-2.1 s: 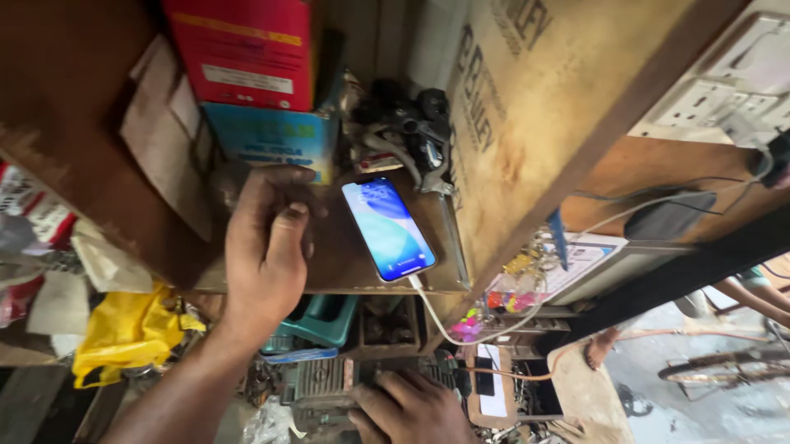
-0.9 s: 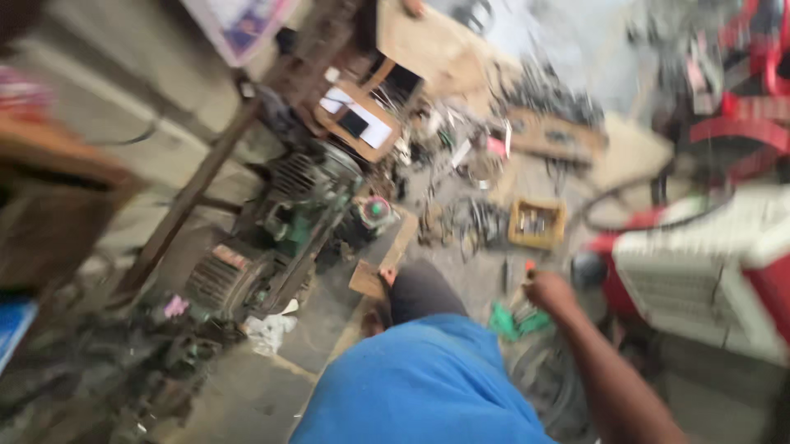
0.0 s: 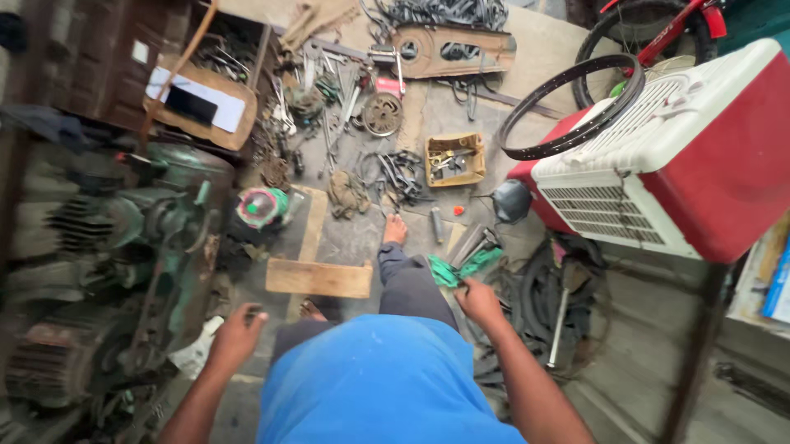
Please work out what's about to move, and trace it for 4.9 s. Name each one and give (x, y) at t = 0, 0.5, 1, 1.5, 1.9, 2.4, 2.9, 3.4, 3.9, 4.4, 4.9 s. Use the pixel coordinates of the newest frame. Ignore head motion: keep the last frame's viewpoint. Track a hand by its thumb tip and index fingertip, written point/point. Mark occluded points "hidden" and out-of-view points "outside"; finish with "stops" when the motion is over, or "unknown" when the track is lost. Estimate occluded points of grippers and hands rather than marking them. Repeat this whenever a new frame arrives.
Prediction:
left hand: (270, 309)/(262, 298) (323, 297)/(315, 286) (316, 295)/(306, 297) (276, 231)/(279, 245) (297, 228)/(302, 238) (309, 216)/(313, 223) (323, 199)/(328, 202) (340, 200)/(346, 203) (306, 177)/(303, 174) (392, 212)/(393, 207) (399, 208)/(400, 202)
right hand: (449, 287)/(454, 278) (434, 298)/(438, 290) (432, 305)/(438, 305) (439, 215)/(444, 211) (441, 194)/(446, 183) (449, 215)/(451, 209) (421, 206)/(422, 201) (441, 224)/(443, 215) (451, 212)/(452, 208) (436, 207)/(439, 202) (433, 210)/(434, 205)

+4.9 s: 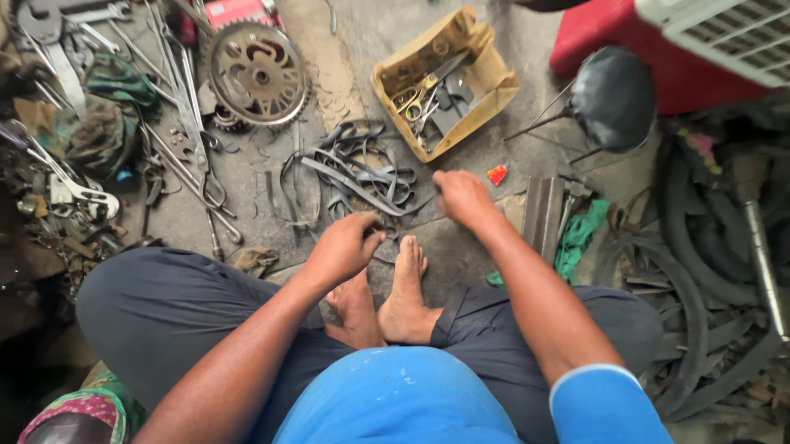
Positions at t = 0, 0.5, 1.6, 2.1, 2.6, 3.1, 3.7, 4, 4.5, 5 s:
small black rubber patch: hidden (395, 225) (396, 236) (395, 235) (399, 234) (400, 238) (401, 236) (400, 238) (317, 141) (338, 182)
left hand: (383, 237)/(379, 224) (389, 228)/(402, 239) (390, 249)/(402, 257) (391, 244)/(405, 252) (393, 243)/(405, 248) (395, 248)/(406, 250) (396, 242)/(406, 245) (396, 240)/(406, 248) (310, 169)/(333, 178) (333, 199)/(351, 202)
right hand: (443, 196)/(441, 188) (400, 225)/(399, 206) (407, 221)/(399, 232) (400, 227)/(396, 235) (409, 222)/(397, 227) (409, 224)/(396, 229) (405, 227)/(404, 229) (408, 228)/(404, 222) (409, 280)/(433, 284) (397, 292)/(418, 289)

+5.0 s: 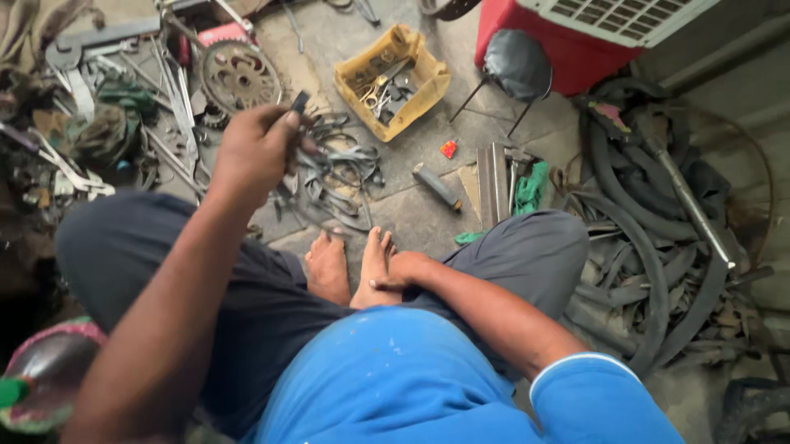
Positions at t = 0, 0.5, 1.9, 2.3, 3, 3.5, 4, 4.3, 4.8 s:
grey sandpaper-wrapped wooden block: (437, 187) (424, 176) (402, 177) (399, 180) (374, 191) (389, 165) (371, 189) (401, 140) (393, 179)
small black rubber patch: (299, 104) hidden (353, 180) (354, 187) (357, 187) (360, 187) (368, 191) (374, 194) (367, 197)
left hand: (295, 116)/(311, 125) (341, 189)/(346, 196) (349, 192)/(358, 170) (350, 194)/(352, 186) (360, 199)/(364, 195) (358, 198)/(362, 188) (358, 202)/(363, 194) (367, 205)/(372, 198) (364, 207)/(373, 196)
right hand: (373, 268)/(394, 269) (429, 190)/(440, 174) (414, 173)/(396, 181) (414, 177)/(391, 176) (374, 200)/(391, 161) (389, 171)/(410, 137) (378, 186)/(396, 149) (394, 160)/(416, 132) (395, 179)/(419, 146)

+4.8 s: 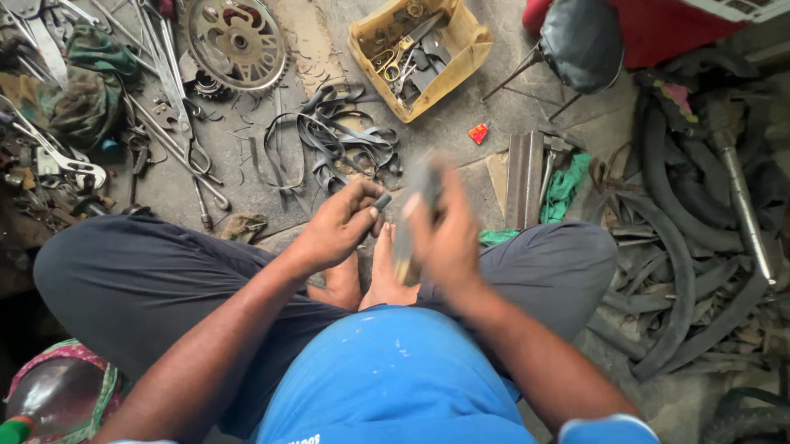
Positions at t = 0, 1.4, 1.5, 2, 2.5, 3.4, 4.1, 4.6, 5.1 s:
grey sandpaper-wrapped wooden block: (417, 216) (409, 203) (435, 160) (441, 175) (433, 192) (418, 200) (418, 201) (420, 202) (413, 205)
small black rubber patch: (383, 201) hidden hidden (389, 199) (368, 185) (387, 212) stops
left hand: (379, 213)/(390, 199) (386, 216)/(394, 206) (389, 218)/(395, 208) (383, 216)/(393, 200) (363, 202)/(370, 164) (380, 223)/(392, 185) (384, 222)/(393, 202) (385, 224)/(388, 217) (382, 222)/(385, 218)
right hand: (418, 192)/(449, 151) (402, 192)/(430, 144) (424, 164)/(459, 124) (428, 169)/(464, 125) (449, 180)/(449, 149) (397, 204)/(405, 179) (397, 205)/(409, 183) (402, 204)/(410, 181) (393, 212)/(405, 182)

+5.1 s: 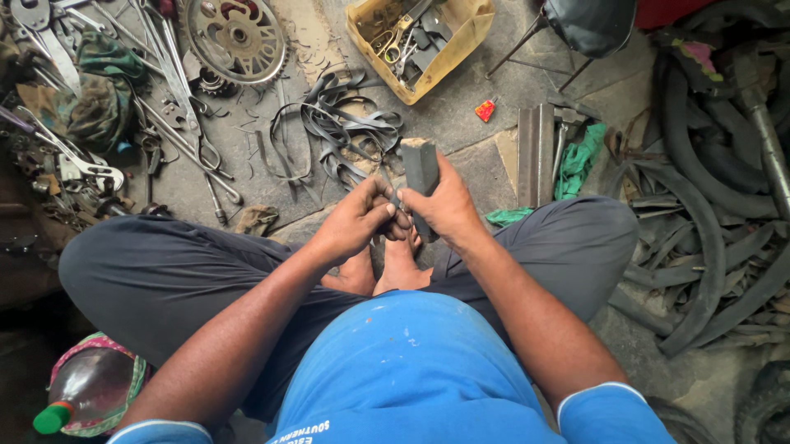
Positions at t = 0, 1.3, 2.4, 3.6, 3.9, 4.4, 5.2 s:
grey sandpaper-wrapped wooden block: (421, 185) (406, 204) (411, 203) (415, 192) (437, 142) (431, 164) (434, 143)
small black rubber patch: (395, 199) hidden hidden (390, 178) hidden hidden hidden
left hand: (391, 205)/(394, 200) (391, 194)/(395, 188) (385, 189)/(393, 174) (380, 188)/(385, 178) (390, 191)/(396, 179) (384, 189)/(392, 170) (351, 175)/(358, 160)
right hand: (401, 194)/(412, 162) (400, 187)/(423, 132) (410, 181)/(437, 128) (416, 179)/(444, 130) (425, 150)/(459, 103) (418, 161)/(453, 108) (429, 151)/(450, 104)

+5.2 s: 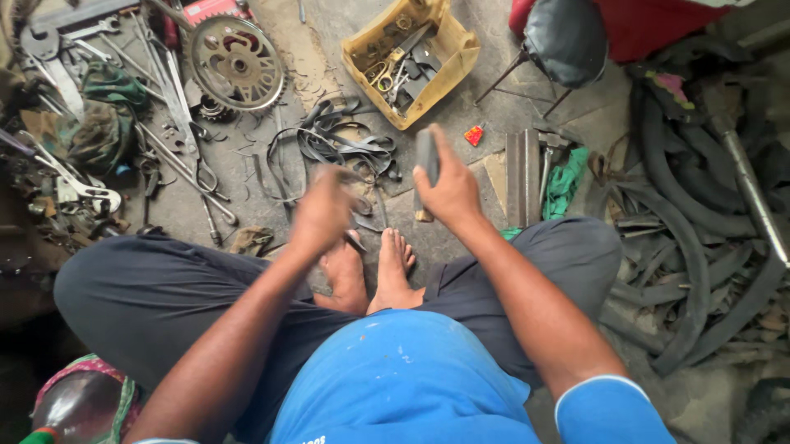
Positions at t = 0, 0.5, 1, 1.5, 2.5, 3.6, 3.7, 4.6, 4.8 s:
grey sandpaper-wrapped wooden block: (427, 166) (432, 176) (438, 187) (438, 187) (438, 187) (438, 187) (438, 187) hidden hidden
small black rubber patch: hidden (361, 186) (380, 206) (379, 203) (379, 210) hidden hidden hidden hidden
small red glue tube: (474, 136) (474, 136) (474, 136) (474, 136) (474, 136) (474, 136) (474, 136) (381, 188) (389, 187)
left hand: (347, 197)/(354, 183) (356, 188)/(357, 183) (373, 200)/(376, 193) (376, 212)/(381, 210) (379, 216)/(385, 216) (369, 216)/(372, 219) (371, 213)/(373, 218) (376, 182)/(382, 184) (381, 182)/(387, 184)
right hand: (422, 174)/(442, 131) (394, 206)/(393, 188) (404, 190)/(393, 195) (391, 200)/(389, 201) (387, 206)/(386, 202) (468, 133)/(471, 114) (470, 133)/(474, 112) (390, 178)/(387, 178) (405, 172)/(400, 172)

